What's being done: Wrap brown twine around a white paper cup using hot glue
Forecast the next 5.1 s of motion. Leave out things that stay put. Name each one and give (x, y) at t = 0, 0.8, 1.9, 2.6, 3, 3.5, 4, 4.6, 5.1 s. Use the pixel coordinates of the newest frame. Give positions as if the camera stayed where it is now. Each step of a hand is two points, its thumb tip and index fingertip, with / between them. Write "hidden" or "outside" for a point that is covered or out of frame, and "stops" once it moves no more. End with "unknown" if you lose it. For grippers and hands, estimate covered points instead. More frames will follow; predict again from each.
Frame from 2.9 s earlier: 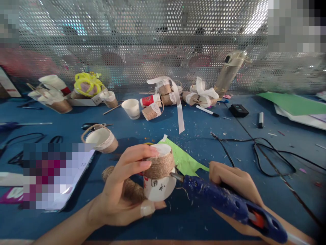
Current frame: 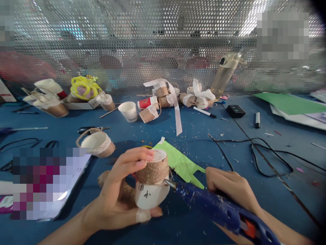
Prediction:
white paper cup half wrapped in twine: (153, 179) (151, 182) (154, 184) (151, 177) (153, 179) (156, 183) (156, 185) (156, 190) (156, 193)
blue hot glue gun: (220, 211) (220, 212) (190, 158) stops
left hand: (156, 210)/(146, 164) (155, 219)/(149, 158) (160, 221)/(155, 161) (161, 203)/(154, 158) (162, 204)/(158, 160) (162, 211)/(158, 161) (161, 226)/(154, 160) (160, 232)/(152, 166) (157, 242)/(152, 166)
right hand: (211, 184)/(223, 200) (208, 188)/(224, 200) (191, 185)/(183, 179) (176, 192)/(177, 192) (174, 190)/(177, 192) (181, 187)/(179, 189) (179, 182)/(181, 189) (177, 187)/(184, 196) (173, 189)/(184, 197)

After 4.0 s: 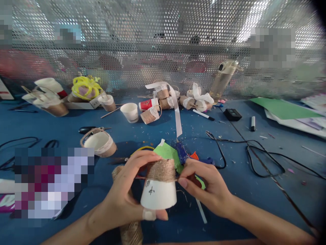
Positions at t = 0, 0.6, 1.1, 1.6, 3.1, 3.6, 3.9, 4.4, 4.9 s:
white paper cup half wrapped in twine: (159, 184) (160, 188) (160, 191) (158, 185) (152, 172) (153, 173) (153, 174) (153, 175) (152, 178)
blue hot glue gun: (191, 158) (191, 158) (191, 158) (191, 158) (218, 178) (219, 186) (220, 186) (221, 186) (220, 190)
left hand: (164, 222)/(157, 160) (163, 228)/(156, 165) (162, 237)/(156, 165) (166, 222)/(161, 162) (152, 201)/(143, 147) (154, 201)/(147, 149) (153, 203)/(147, 149) (153, 207)/(147, 150) (148, 221)/(147, 150)
right hand: (181, 181)/(183, 188) (179, 186)/(186, 194) (176, 187)/(185, 195) (190, 169)/(184, 169) (202, 178)/(218, 182) (203, 186)/(219, 187) (202, 185)/(219, 186) (202, 188)/(221, 188) (202, 190)/(221, 188)

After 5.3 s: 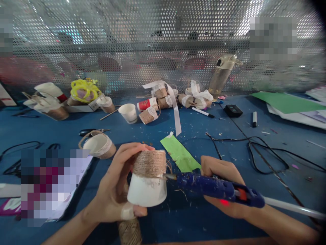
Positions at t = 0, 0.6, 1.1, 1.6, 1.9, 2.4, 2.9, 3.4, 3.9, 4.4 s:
white paper cup half wrapped in twine: (148, 178) (142, 182) (139, 186) (139, 185) (143, 184) (156, 192) (155, 189) (157, 192) (160, 193) (160, 196)
blue hot glue gun: (217, 188) (214, 191) (214, 192) (208, 181) (188, 162) (188, 158) stops
left hand: (142, 222)/(143, 151) (129, 226)/(140, 151) (127, 233)/(138, 152) (126, 222)/(139, 151) (127, 240)/(140, 153) (159, 242)/(158, 164) (157, 235)/(155, 163) (158, 237)/(152, 166) (161, 237)/(154, 168) outside/(155, 166)
right hand: (200, 189)/(219, 188) (199, 193)/(216, 189) (198, 192)/(215, 189) (198, 182)/(213, 183) (197, 168)/(185, 151) (179, 189)/(178, 183) (182, 195)/(185, 194) (179, 188)/(183, 190) (178, 187)/(182, 190) (177, 194)/(182, 194)

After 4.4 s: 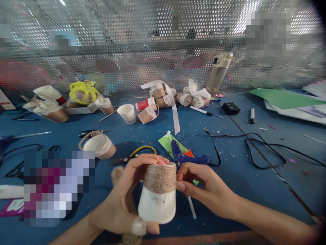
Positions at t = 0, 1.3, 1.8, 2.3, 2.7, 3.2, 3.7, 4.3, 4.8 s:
white paper cup half wrapped in twine: (158, 192) (155, 189) (120, 232) (120, 199) (154, 163) (154, 170) (153, 166) (152, 163) (150, 162)
blue hot glue gun: (186, 156) (186, 156) (186, 156) (186, 156) (186, 156) (186, 156) (181, 158) (196, 159) (206, 170)
left hand: (157, 243)/(154, 164) (161, 240)/(155, 159) outside/(99, 190) outside/(114, 159) (151, 195)/(147, 135) (134, 167)/(153, 142) unknown
right hand: (176, 190)/(180, 190) (185, 171)/(182, 168) unknown

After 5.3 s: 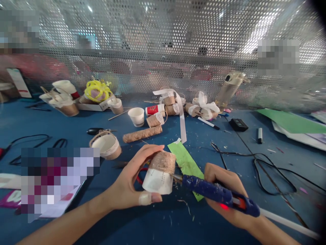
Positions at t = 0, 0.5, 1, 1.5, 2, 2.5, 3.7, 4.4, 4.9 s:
white paper cup half wrapped in twine: (159, 172) (159, 175) (159, 175) (159, 178) (157, 180) (155, 179) (156, 182) (157, 180) (153, 181)
blue hot glue gun: (218, 194) (218, 197) (219, 196) (220, 199) (221, 201) (221, 201) (223, 209) (222, 207) (222, 206)
left hand: (159, 201)/(161, 150) (159, 207)/(162, 151) (160, 208)/(163, 152) (159, 212)/(162, 153) (152, 220)/(158, 153) (148, 220)/(156, 151) (154, 234)/(158, 156) (156, 225)/(158, 154) (147, 223)/(155, 154)
right hand: (206, 193)/(219, 194) (205, 196)/(216, 197) (205, 195)/(218, 196) (205, 197)/(218, 197) (207, 201)/(219, 198) (206, 203)/(219, 200) (206, 203)/(221, 203) (206, 198)/(219, 203) (205, 203)/(219, 201)

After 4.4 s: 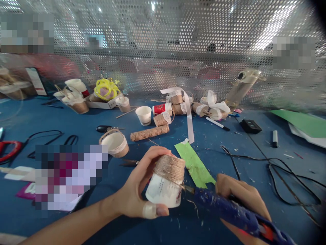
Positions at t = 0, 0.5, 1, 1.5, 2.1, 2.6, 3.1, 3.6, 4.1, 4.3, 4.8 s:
blue hot glue gun: (237, 215) (236, 213) (239, 216) (238, 218) (238, 219) (238, 221) (236, 217) (236, 217) (233, 212) (222, 195) (202, 160)
left hand: (166, 228)/(167, 154) (158, 227)/(164, 154) (160, 225)/(166, 154) (144, 230)/(165, 155) (144, 229)/(166, 156) (167, 225)/(171, 160) (162, 241)/(167, 158) (150, 244)/(167, 157) (135, 221)/(162, 152) (138, 216)/(162, 149) (152, 233)/(164, 154)
right hand: (217, 203)/(231, 209) (215, 207)/(231, 207) (216, 205)/(235, 208) (218, 207)/(235, 208) (218, 208)/(232, 208) (220, 210)/(235, 210) (218, 205)/(233, 207) (218, 208)/(232, 207) (216, 204)/(231, 207) (213, 191)/(223, 193) (211, 171)/(201, 157)

